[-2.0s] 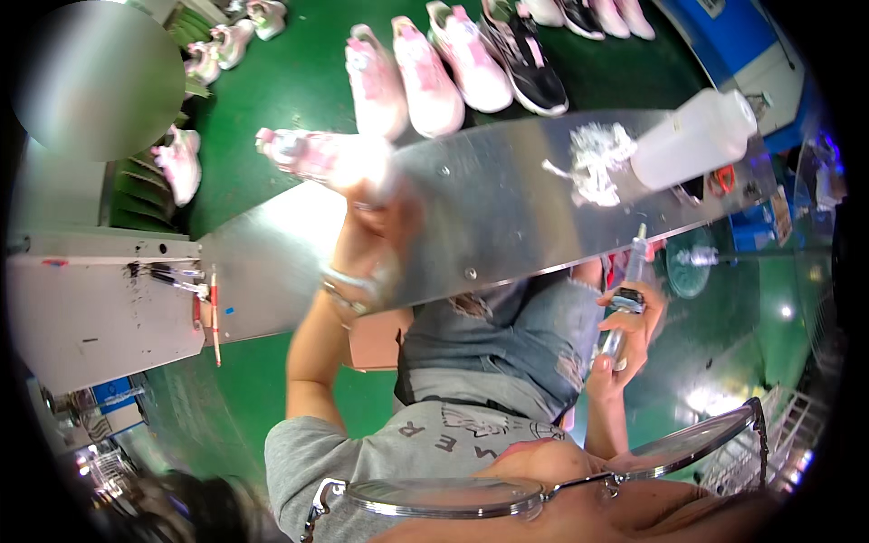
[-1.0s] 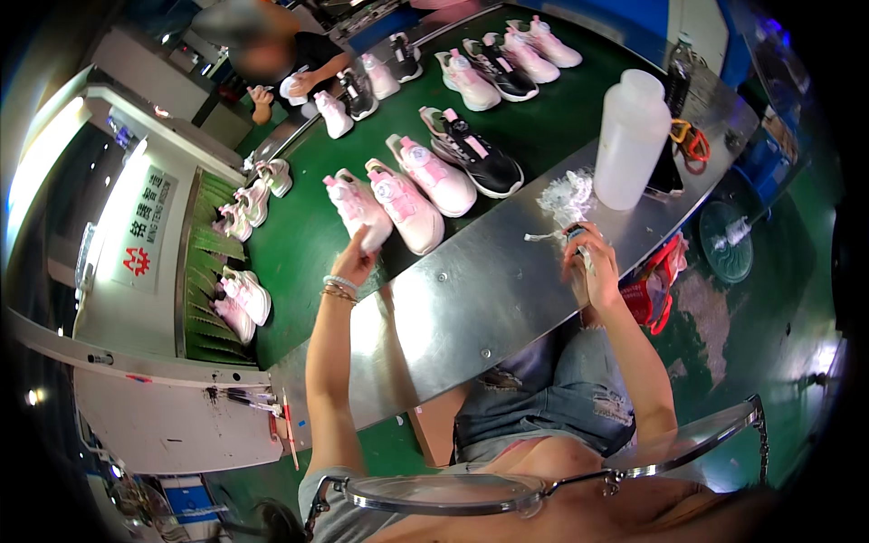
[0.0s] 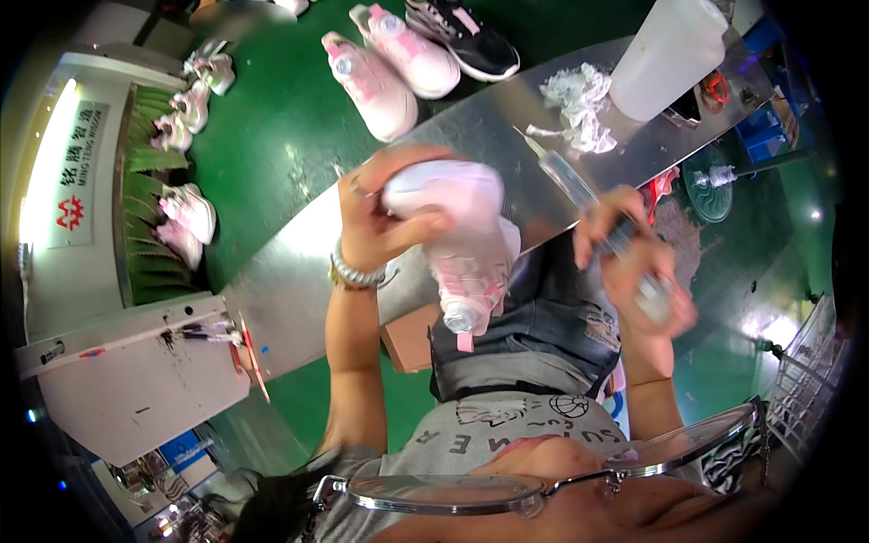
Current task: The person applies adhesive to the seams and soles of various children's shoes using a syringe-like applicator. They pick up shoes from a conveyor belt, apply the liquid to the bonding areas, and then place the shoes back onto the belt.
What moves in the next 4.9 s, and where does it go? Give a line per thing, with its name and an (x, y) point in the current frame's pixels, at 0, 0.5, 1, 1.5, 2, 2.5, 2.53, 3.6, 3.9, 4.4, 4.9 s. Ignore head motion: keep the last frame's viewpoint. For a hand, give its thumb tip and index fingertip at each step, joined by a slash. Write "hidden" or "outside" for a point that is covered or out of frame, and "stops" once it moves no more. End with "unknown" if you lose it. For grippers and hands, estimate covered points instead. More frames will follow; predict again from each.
clear syringe applicator: (604, 220) (608, 256) (542, 262) (539, 260) (524, 277) (567, 312) (572, 314) (583, 315) (629, 277) (597, 196) (597, 153)
pink and white sneaker: (459, 244) (477, 225) (434, 199) (419, 206) (439, 275) (457, 263) (458, 262) (469, 193) (256, 175) (203, 188) (203, 188)
pink and white sneaker: (371, 88) (371, 88) (371, 88) (371, 88) (371, 88) (371, 88) (371, 88) (371, 88) (371, 88) (371, 88) (364, 146)
left hand: (454, 221)/(429, 148) (501, 228)/(494, 152) (382, 154)/(386, 120) (331, 175)/(344, 179) (399, 335)/(412, 337) (497, 339)/(508, 294) (501, 334)/(514, 289) (536, 204)/(543, 198) (263, 176)/(282, 166) (335, 119)/(343, 134) (345, 202)/(359, 198)
right hand: (681, 290)/(611, 295) (742, 318)/(648, 342) (630, 275)/(573, 316) (602, 265)/(552, 304) (585, 276)/(539, 322) (630, 311)/(593, 354) (639, 315)/(598, 358) (593, 388)/(575, 360) (632, 354)/(611, 321) (601, 216)/(588, 218) (597, 160)/(584, 174)

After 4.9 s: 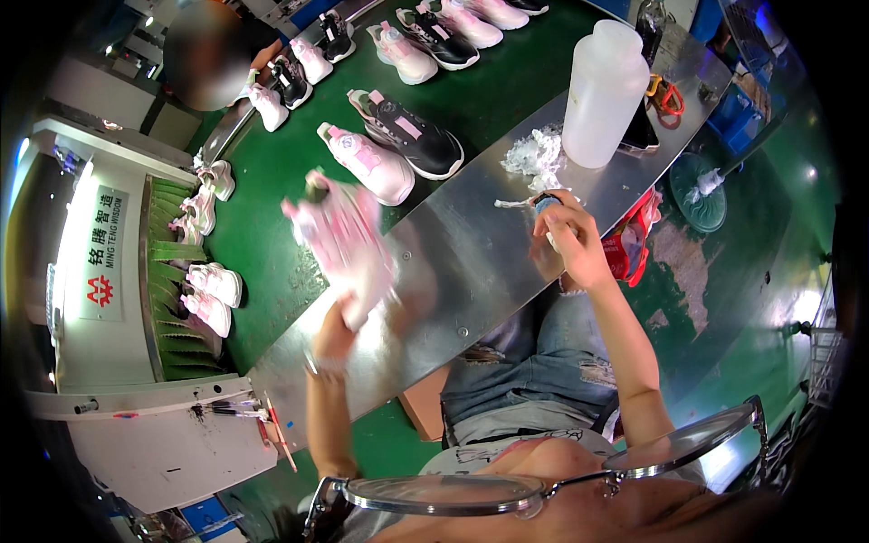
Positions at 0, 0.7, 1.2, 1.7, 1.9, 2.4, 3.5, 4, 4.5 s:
clear syringe applicator: (550, 212) (546, 277) (554, 332) (518, 335) (526, 349) (508, 324) (541, 369) (595, 364) (561, 368)
pink and white sneaker: (345, 247) (388, 323) (433, 319) (397, 281) (404, 282) (405, 291) (453, 343) (465, 311) (446, 277)
left hand: (340, 293)/(353, 288) (413, 314)/(382, 270) (472, 318)/(452, 261) (393, 275)/(375, 230) (365, 258)/(357, 227) (328, 276)/(338, 283) (487, 413)/(499, 364) (530, 338)/(528, 280) (510, 279)/(524, 268)
right hand: (550, 219)/(543, 234) (627, 303)/(568, 329) (668, 371)/(593, 395) (591, 331)/(548, 377) (586, 341)/(554, 391) (564, 323)/(530, 366) (597, 355)/(568, 417) (676, 382)/(607, 433) (591, 427)/(558, 421)

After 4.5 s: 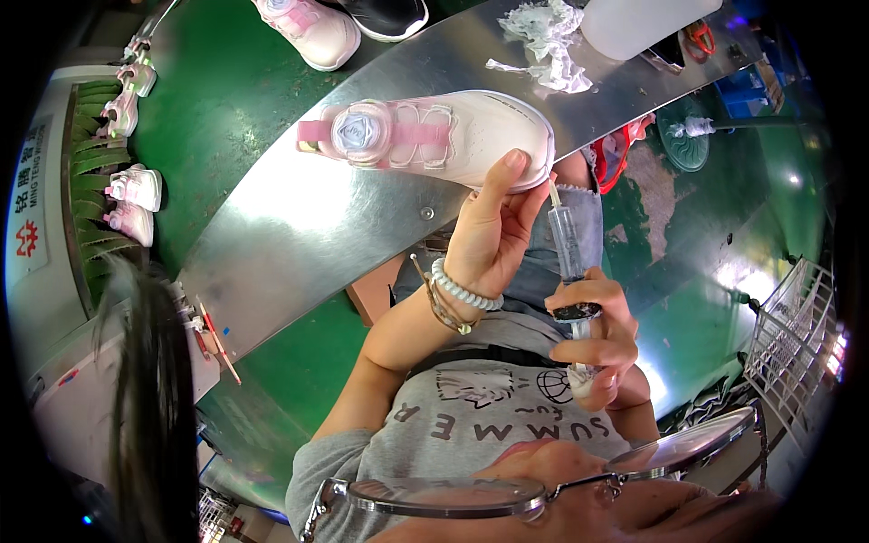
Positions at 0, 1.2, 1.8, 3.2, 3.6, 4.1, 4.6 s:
clear syringe applicator: (572, 285) (592, 78) (597, 78) (592, 194) (551, 223) (528, 199) (520, 223)
pink and white sneaker: (428, 138) (151, 191) stops
pink and white sneaker: (310, 30) (299, 19) (350, 196) (427, 33) (423, 90) (388, 137) (410, 218)
left hand: (513, 156)/(525, 146) (294, 46)/(325, 68) (305, 256)/(315, 249) (426, 136)/(387, 51) (321, 68)/(314, 41) (273, 124)/(290, 135) (365, 293)/(376, 280)
right hand: (605, 372)/(558, 351) (619, 82)/(596, 86) (630, 93)/(587, 61) (714, 236)/(628, 280) (631, 225)/(576, 275) (599, 207)/(540, 256) (601, 214)/(538, 274)

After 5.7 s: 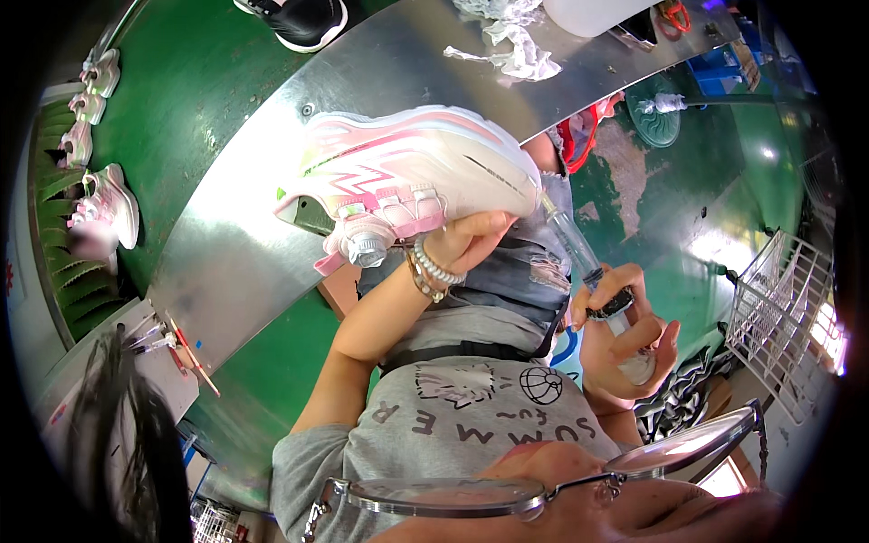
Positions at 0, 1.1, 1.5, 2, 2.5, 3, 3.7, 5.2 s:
clear syringe applicator: (599, 285) (588, 182) (539, 104) (517, 65) (511, 84) (582, 172) (523, 189) (474, 217)
pink and white sneaker: (410, 174) (126, 170) (115, 204) stops
black and pink sneaker: (299, 20) (299, 20) (299, 20) outside (324, 253) (348, 176) (296, 109) (350, 203)
left hand: (501, 218)/(504, 147) (136, 177)/(148, 161) (222, 75)/(255, 82) (269, 13)/(280, 25) (308, 331)/(299, 313) (337, 147)/(296, 49) (295, 98)/(247, 7) (322, 306)/(325, 281)
right hand: (684, 317)/(617, 363) (641, 294)/(587, 257) (533, 137)/(549, 123) (545, 71)/(533, 83) (522, 88)/(518, 86) (746, 315)/(634, 298) (667, 230)/(562, 264) (545, 178)/(489, 259)

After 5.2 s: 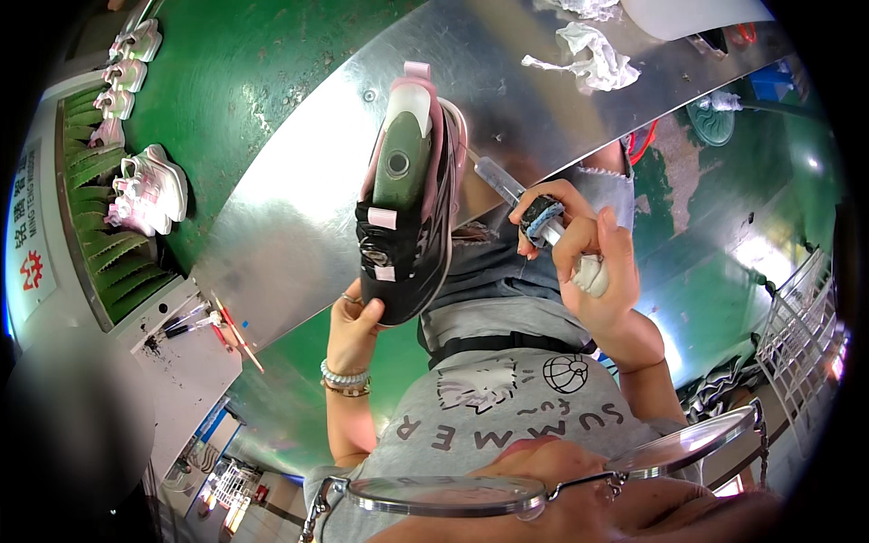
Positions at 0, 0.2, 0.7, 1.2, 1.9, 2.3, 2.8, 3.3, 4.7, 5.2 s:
clear syringe applicator: (535, 214) (538, 220) (614, 262) (653, 244) (637, 191) (527, 61) (567, 124) hidden (535, 64) (541, 69)
black and pink sneaker: (411, 197) (423, 202) (439, 183) (461, 131) (373, 72) (164, 161) (159, 178) stops
pink and white sneaker: outside outside outside outside outside outside outside outside (376, 218) (451, 258)
left hand: (380, 300)/(382, 272) (419, 309)/(416, 267) (518, 280)/(538, 204) (571, 166)/(578, 109) (459, 66)/(497, 71) (184, 174)/(198, 172) outside outside (298, 229)/(292, 215) (337, 133)/(307, 101)
right hand: (624, 208)/(558, 280) (630, 227)/(565, 298) (715, 301)/(629, 360) (742, 321)/(656, 362) (683, 316)/(610, 300) (528, 134)/(522, 101) unknown

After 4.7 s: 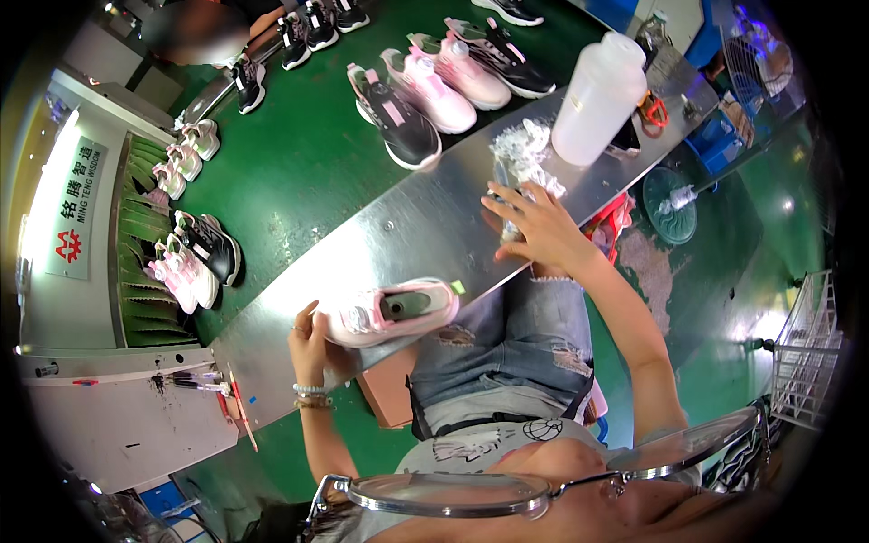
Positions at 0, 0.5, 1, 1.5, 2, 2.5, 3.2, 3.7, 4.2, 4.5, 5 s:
clear syringe applicator: (508, 206) (511, 209) (596, 225) (604, 291) (546, 322) (542, 337) (522, 320) (553, 347) (617, 360) (602, 352) (566, 354)
pink and white sneaker: (390, 312) (438, 282) (461, 232) (463, 224) (443, 200) (415, 228) (425, 308) (443, 302) (466, 268) (466, 246) (452, 223)
left hand: (328, 316)/(323, 307) (384, 226)/(368, 208) (475, 229)/(465, 172) (485, 225)/(474, 164) (421, 185)/(411, 146) (352, 163)/(360, 160) (385, 360)/(391, 356) (457, 367)/(465, 324) (526, 300)/(526, 252) (523, 259)/(519, 224) (505, 235)/(510, 230)
right hand: (499, 247)/(492, 198) (507, 231)/(504, 191) (579, 205)/(566, 190) (650, 250)/(613, 298) (595, 272)/(565, 327) (583, 297)/(555, 345) (551, 286)/(518, 326) (576, 314)/(544, 361) (648, 339)/(601, 388) (614, 349)/(570, 379) (572, 383)/(547, 382)

